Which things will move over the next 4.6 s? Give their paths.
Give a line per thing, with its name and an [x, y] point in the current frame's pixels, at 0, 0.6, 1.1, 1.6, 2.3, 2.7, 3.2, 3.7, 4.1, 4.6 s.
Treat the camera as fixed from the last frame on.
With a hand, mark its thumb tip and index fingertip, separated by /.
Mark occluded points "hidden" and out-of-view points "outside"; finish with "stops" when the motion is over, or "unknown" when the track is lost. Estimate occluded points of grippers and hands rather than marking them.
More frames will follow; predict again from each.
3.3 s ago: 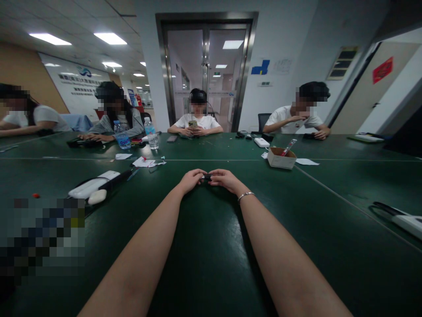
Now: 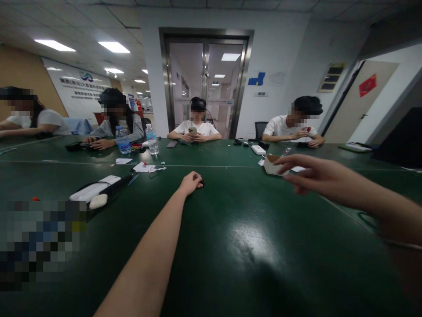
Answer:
small black USB flash drive: [200, 184] [202, 180] [205, 178] stops

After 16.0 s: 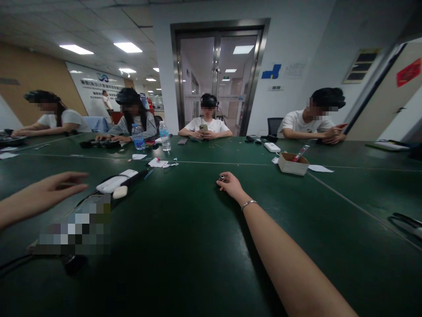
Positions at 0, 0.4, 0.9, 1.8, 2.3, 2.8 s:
left hand: [102, 178]/[101, 171] [227, 178]/[227, 171] [217, 176]/[218, 168] [218, 175]/[218, 176] [216, 171]/[214, 184] [213, 172]/[213, 185]

